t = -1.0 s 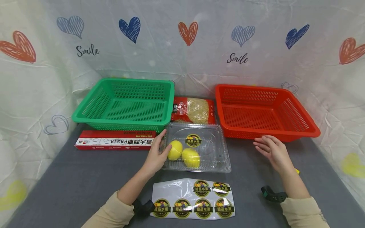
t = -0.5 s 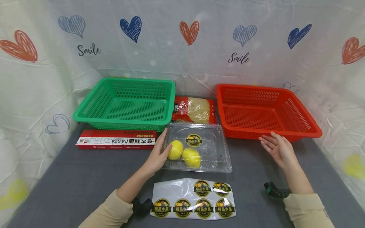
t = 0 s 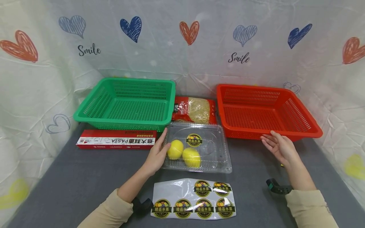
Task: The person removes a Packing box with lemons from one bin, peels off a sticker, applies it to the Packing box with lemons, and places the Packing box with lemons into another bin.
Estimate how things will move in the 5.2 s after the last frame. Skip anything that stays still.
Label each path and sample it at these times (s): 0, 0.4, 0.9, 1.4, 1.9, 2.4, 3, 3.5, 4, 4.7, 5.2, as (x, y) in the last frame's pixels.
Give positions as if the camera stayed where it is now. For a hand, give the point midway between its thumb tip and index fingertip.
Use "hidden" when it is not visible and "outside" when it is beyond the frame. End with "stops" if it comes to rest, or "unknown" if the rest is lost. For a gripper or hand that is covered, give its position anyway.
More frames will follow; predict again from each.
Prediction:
clear plastic box with lemons: (196, 148) (196, 148) (197, 148) (197, 152) (200, 155) (207, 142) (223, 124) (236, 114) (246, 108) (258, 103) (256, 106)
left hand: (167, 136) (167, 136) (167, 136) (165, 139) (167, 139) (171, 125) (189, 106) (202, 99) (213, 94) (228, 90) (231, 93)

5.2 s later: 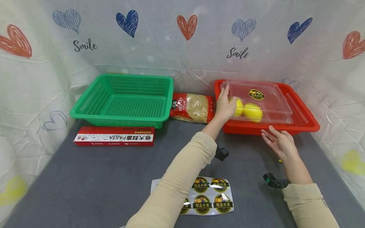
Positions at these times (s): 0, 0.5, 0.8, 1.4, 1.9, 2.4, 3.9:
left hand: (230, 90) (230, 92) (232, 94) (234, 97) (238, 102) (238, 113) unknown

